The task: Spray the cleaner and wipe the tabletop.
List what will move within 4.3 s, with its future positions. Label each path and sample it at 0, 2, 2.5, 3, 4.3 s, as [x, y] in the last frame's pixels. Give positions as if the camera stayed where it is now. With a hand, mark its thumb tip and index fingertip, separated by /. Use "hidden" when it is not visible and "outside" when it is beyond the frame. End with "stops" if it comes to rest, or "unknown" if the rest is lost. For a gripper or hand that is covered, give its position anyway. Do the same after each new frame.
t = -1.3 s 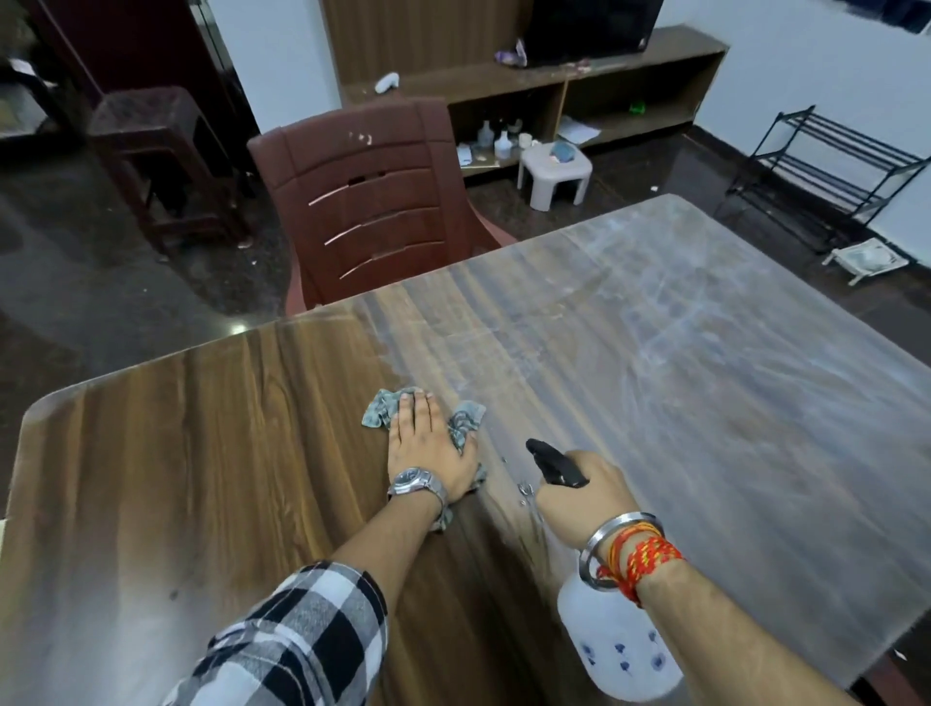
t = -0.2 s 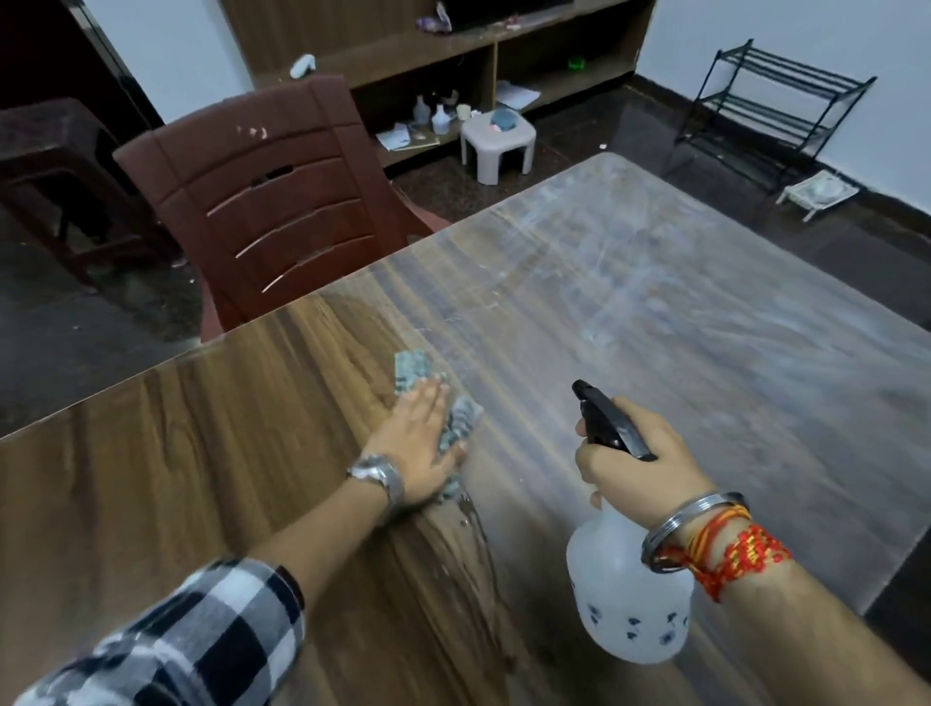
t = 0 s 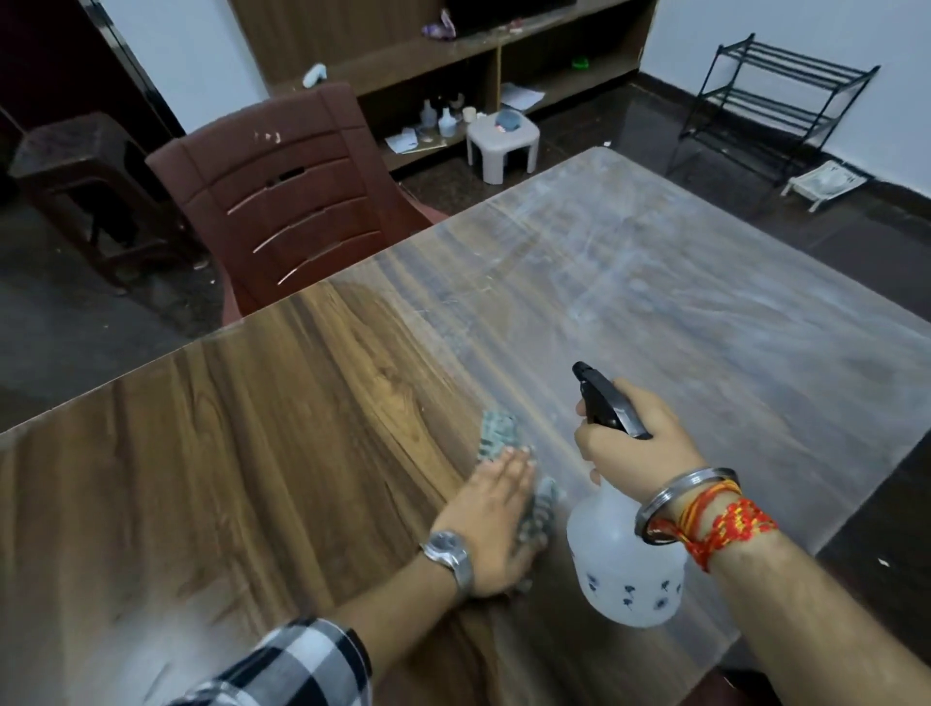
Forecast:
white spray bottle with black nozzle: [623, 536] outside outside outside [852, 258]
green checkered cloth: [516, 473] outside [609, 631] [640, 588] [771, 513]
left hand: [547, 532]/[534, 456] outside [658, 597]/[580, 588] [668, 543]/[604, 554] [758, 460]/[745, 520]
right hand: [583, 432]/[575, 416] outside outside outside [808, 300]/[830, 281]

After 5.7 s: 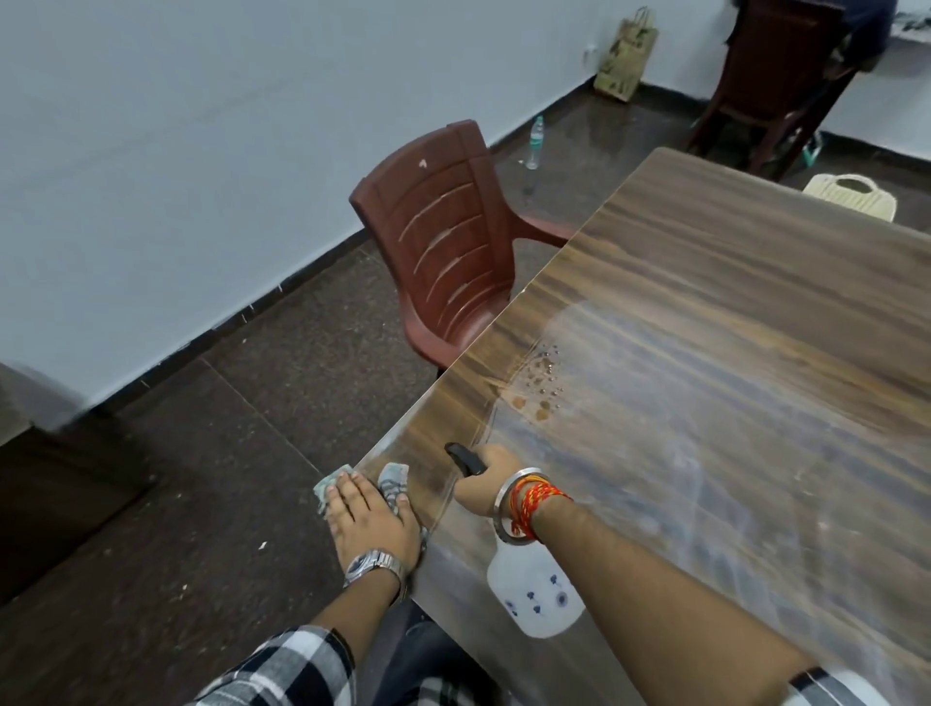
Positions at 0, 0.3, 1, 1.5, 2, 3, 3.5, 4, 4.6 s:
white spray bottle with black nozzle: [528, 568] [571, 518] [816, 505] outside [877, 598] [888, 662] [880, 600] outside outside
green checkered cloth: [367, 492] [427, 423] [682, 324] outside [516, 344] [690, 416] [633, 453] [570, 493] outside
left hand: [401, 500]/[354, 482] [458, 432]/[420, 407] [709, 351]/[697, 320] outside [535, 354]/[509, 333] [703, 451]/[682, 423] unknown
right hand: [463, 489]/[463, 478] [530, 427]/[537, 427] [808, 429]/[806, 434] outside [831, 502]/[843, 502] [872, 558]/[849, 547] [879, 596]/[871, 552] outside outside

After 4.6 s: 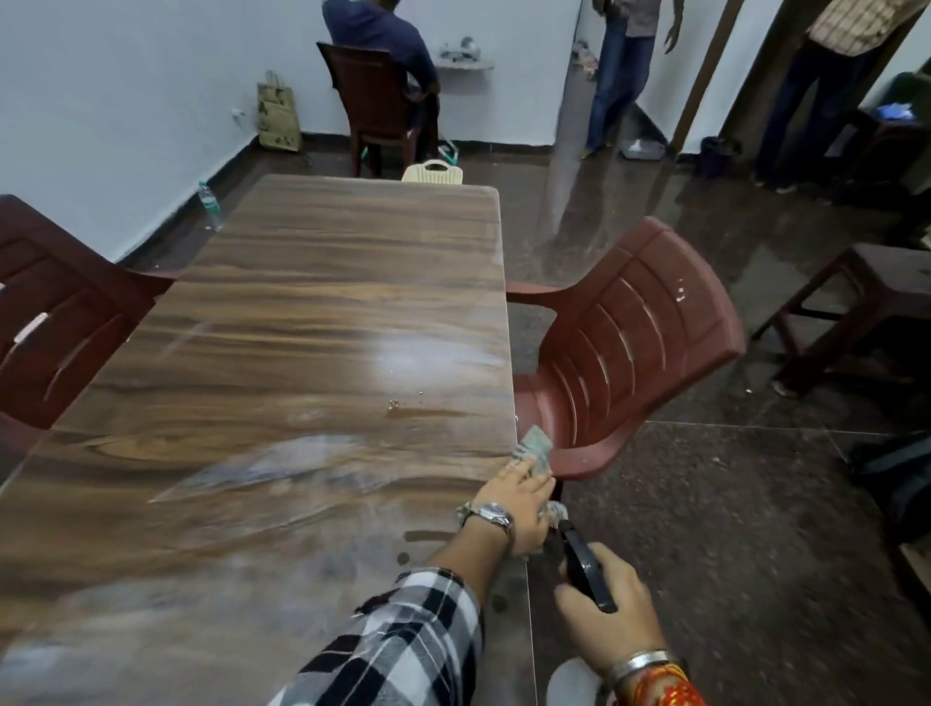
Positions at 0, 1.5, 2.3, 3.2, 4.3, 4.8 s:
white spray bottle with black nozzle: [582, 670] outside outside outside [177, 530] [252, 615]
green checkered cloth: [534, 469] [294, 512] [27, 646] outside [74, 429] outside
left hand: [547, 506]/[545, 466] [286, 548]/[275, 499] [37, 664]/outside outside [93, 425]/[61, 413] outside
right hand: [562, 588]/[566, 583] [404, 611]/[397, 602] outside outside/[130, 705] [126, 473]/[127, 467] [167, 563]/[173, 562]

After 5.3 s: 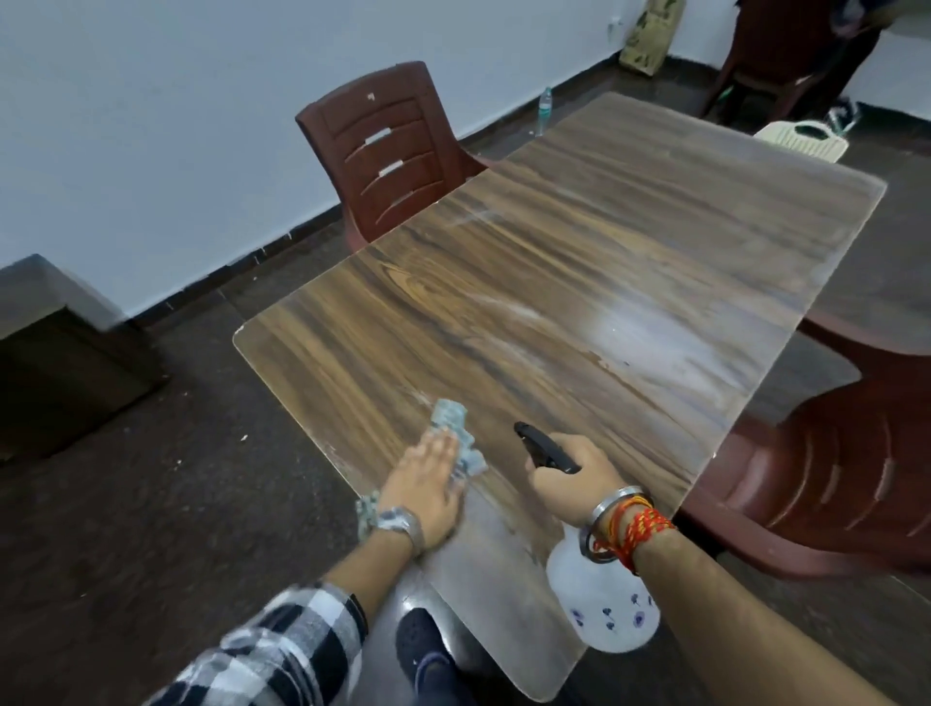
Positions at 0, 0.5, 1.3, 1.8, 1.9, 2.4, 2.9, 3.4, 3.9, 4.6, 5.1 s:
white spray bottle with black nozzle: [596, 576] [628, 617] [682, 492] [724, 387] [723, 379] [671, 303] [760, 292] [796, 297] [774, 346] [835, 486] [911, 399]
green checkered cloth: [448, 444] [468, 484] [395, 422] [544, 420] [523, 405] [472, 302] [643, 290] [484, 287] [607, 391] [540, 578] [674, 416]
left hand: [461, 471]/[451, 427] [474, 515]/[462, 465] [434, 399]/[403, 383] [576, 405]/[543, 380] [552, 384]/[518, 363] [502, 287]/[475, 272] [726, 285]/[709, 271] [507, 272]/[476, 268] [633, 379]/[597, 355] [569, 544]/[518, 562] [706, 387]/[657, 390]
right hand: [534, 468]/[536, 474] [561, 509]/[557, 513] [616, 425]/[611, 429] [643, 336]/[655, 339] [639, 330]/[650, 331] [610, 256]/[609, 256] [723, 240]/[720, 241] [744, 249]/[736, 253] [684, 299]/[695, 307] [740, 437]/[733, 439] [813, 359]/[821, 362]

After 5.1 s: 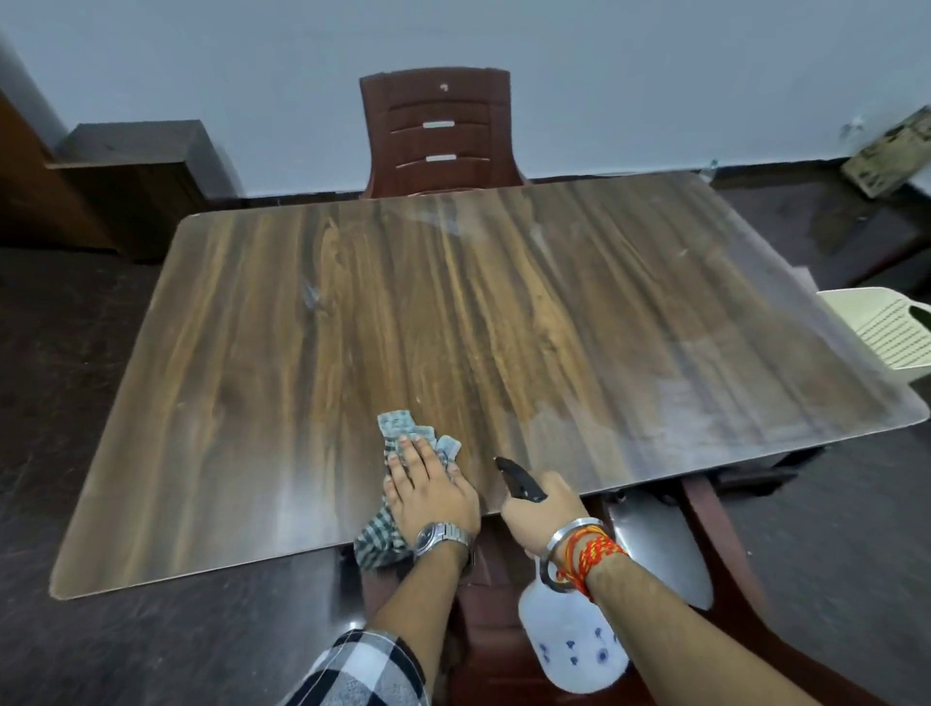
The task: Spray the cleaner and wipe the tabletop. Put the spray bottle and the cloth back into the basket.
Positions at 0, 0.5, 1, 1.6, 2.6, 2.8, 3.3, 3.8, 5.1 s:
white spray bottle with black nozzle: [567, 616] [758, 560] [800, 556] [828, 522] [887, 356] [846, 320] [824, 286] [898, 250] [878, 339]
green checkered cloth: [403, 480] [604, 446] [593, 421] [539, 419] [737, 343] [694, 291] [666, 258] [800, 312] [837, 349]
left hand: [453, 475]/[420, 450] [686, 428]/[655, 394] [659, 411]/[633, 380] [617, 394]/[574, 378] [841, 304]/[803, 287] [779, 255]/[753, 237] [733, 220]/[713, 208] [871, 240]/[862, 249] [896, 314]/[855, 314]
right hand: [515, 503]/[520, 512] [743, 442]/[748, 455] [797, 451]/[795, 456] [852, 426]/[860, 429] [885, 283]/[886, 282] [837, 245]/[839, 247] [830, 216]/[834, 219] outside outside/[909, 282]

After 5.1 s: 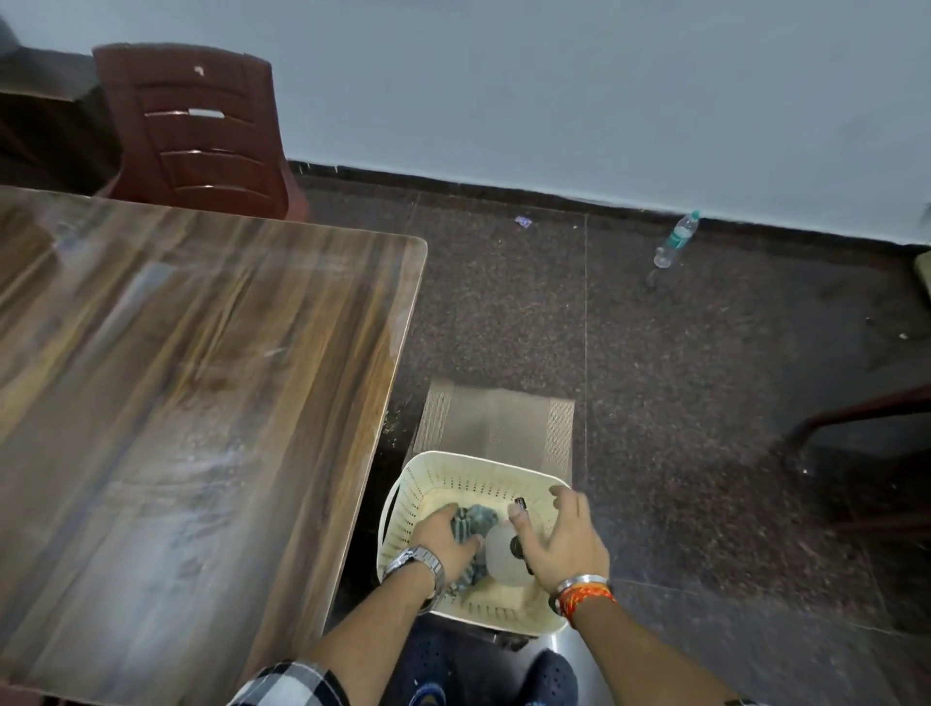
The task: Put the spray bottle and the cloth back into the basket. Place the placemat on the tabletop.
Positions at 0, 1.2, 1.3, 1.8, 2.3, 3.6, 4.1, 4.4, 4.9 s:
brown woven placemat: [498, 432] [518, 392] [502, 384] [244, 503] outside outside outside outside outside
left hand: [480, 536]/[463, 508] [484, 419]/[434, 398] [460, 399]/[408, 387] outside outside outside outside outside outside
right hand: [513, 506]/[547, 493] [528, 356]/[524, 354] [506, 328]/[499, 326] [42, 504]/[11, 527] outside outside outside outside outside

